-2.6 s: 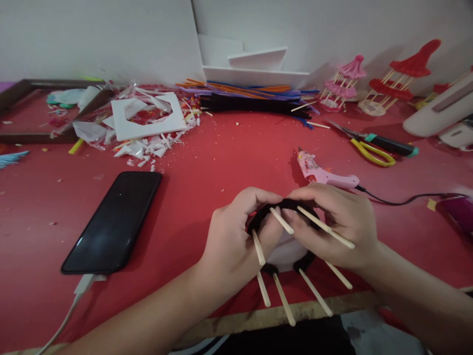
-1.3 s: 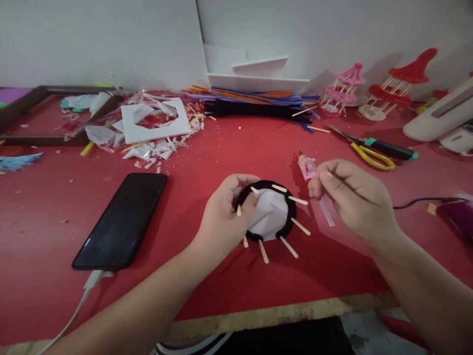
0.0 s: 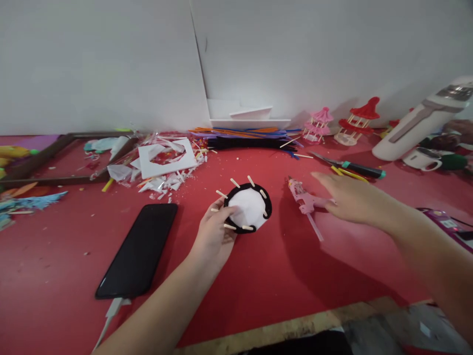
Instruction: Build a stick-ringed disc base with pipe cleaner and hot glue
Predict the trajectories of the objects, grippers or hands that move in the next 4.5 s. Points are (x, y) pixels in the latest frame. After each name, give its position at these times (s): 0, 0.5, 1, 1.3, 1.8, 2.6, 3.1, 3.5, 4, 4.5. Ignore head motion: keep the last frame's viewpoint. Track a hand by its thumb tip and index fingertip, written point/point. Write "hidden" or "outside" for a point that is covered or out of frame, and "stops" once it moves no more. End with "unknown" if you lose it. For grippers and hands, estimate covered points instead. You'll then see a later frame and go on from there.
white disc with black trim and wooden sticks: (248, 208) (257, 219) (251, 218) (254, 212) (254, 205) (257, 195) (252, 193) (262, 203) (262, 203) (249, 203)
black pipe cleaner: hidden hidden hidden (253, 126) (296, 119) (299, 243) (322, 237) (302, 238) (302, 245) (308, 241)
pink hot glue gun: (304, 199) (320, 195) stops
left hand: (238, 209)/(228, 201) (244, 210)/(242, 200) (235, 210)/(246, 210) (235, 208)/(244, 202) (234, 199)/(250, 197) (258, 213)/(238, 189) (251, 211)/(236, 184) (251, 224)/(245, 191) (252, 210)/(261, 200) (251, 197)/(250, 200)
right hand: (323, 199)/(309, 182) (296, 156)/(289, 155) (233, 148)/(234, 140) (236, 126)/(235, 120) (268, 111)/(272, 117) (279, 200)/(283, 214) (296, 185)/(304, 190) (287, 197)/(289, 185) (285, 205)/(280, 202) (312, 199)/(299, 190)

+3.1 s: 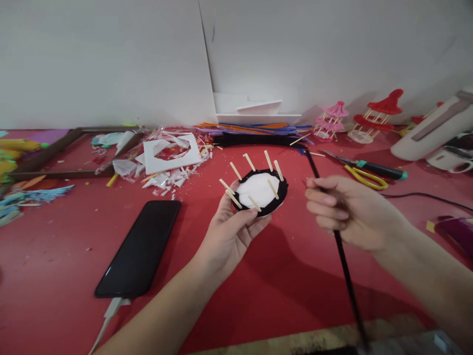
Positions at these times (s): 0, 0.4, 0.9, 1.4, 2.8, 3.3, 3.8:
white disc with black trim and wooden sticks: (259, 191) (270, 202) (271, 202) (256, 202) (264, 207) (261, 204) (249, 198)
black pipe cleaner: (339, 244) (314, 242) (315, 250) (323, 247) (350, 285) (355, 286) (330, 249)
left hand: (259, 210)/(242, 181) (258, 224)/(251, 188) (260, 209)/(270, 198) (259, 196)/(257, 198) (277, 215)/(259, 197) (278, 215)/(258, 197) (258, 212)/(254, 193)
right hand: (310, 183)/(318, 190) (298, 196)/(300, 183) (297, 205)/(290, 202) (328, 200)/(313, 190) (297, 229)/(287, 230) (294, 228)/(285, 225) (294, 224)/(296, 226)

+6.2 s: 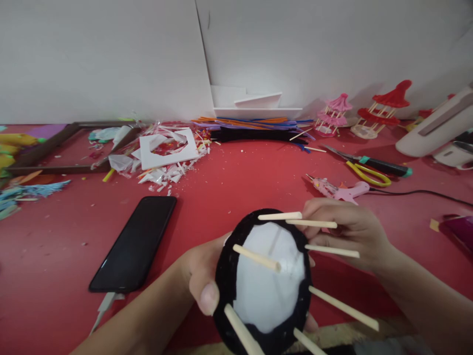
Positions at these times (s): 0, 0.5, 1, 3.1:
black pipe cleaner: (305, 227) (310, 228) (293, 295) (291, 212)
right hand: (306, 243)/(308, 243) (306, 229)/(306, 222) (304, 225)/(292, 207) unknown

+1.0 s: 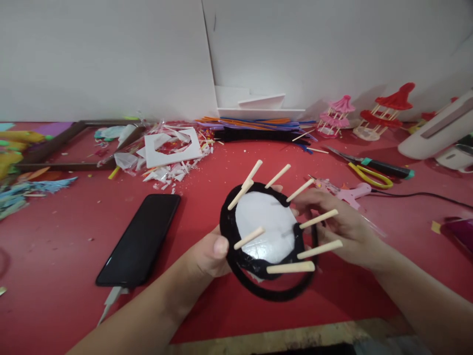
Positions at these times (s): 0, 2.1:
black pipe cleaner: (296, 291) (294, 210)

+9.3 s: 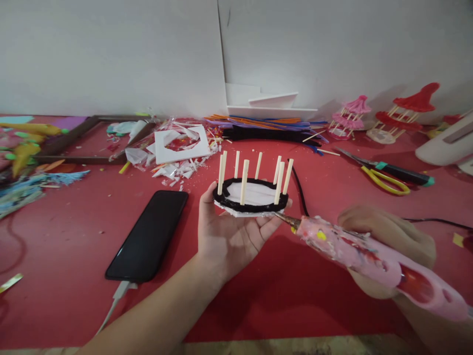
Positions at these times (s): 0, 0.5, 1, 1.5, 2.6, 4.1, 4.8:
white disc with black trim and wooden sticks: (251, 195) (248, 197) (247, 199) (248, 199) (247, 202) (246, 204) (243, 209)

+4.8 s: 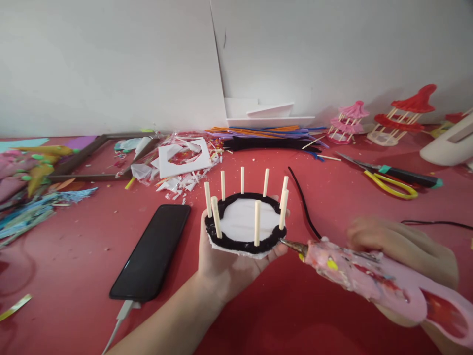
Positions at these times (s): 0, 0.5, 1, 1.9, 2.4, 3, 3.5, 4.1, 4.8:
white disc with black trim and wooden sticks: (246, 222) (243, 224) (243, 226) (242, 227) (242, 227) (241, 228) (240, 229) stops
pink hot glue gun: (375, 280) (375, 279) (378, 279) (377, 279) (377, 276) (377, 273) (375, 267) (368, 263) (368, 262)
left hand: (220, 203)/(265, 201) (226, 204)/(268, 201) (223, 203)/(268, 200) (220, 201)/(267, 198) (220, 202)/(268, 198) (222, 204)/(267, 202) (219, 206)/(262, 200) (218, 206)/(254, 198) (223, 208)/(257, 201)
right hand: (362, 255)/(360, 260) (360, 257)/(360, 262) (367, 251)/(354, 251) (363, 249)/(347, 247) (363, 246)/(359, 253) (357, 246)/(361, 257) (358, 245)/(361, 253) (358, 241)/(356, 252) (357, 242)/(351, 247)

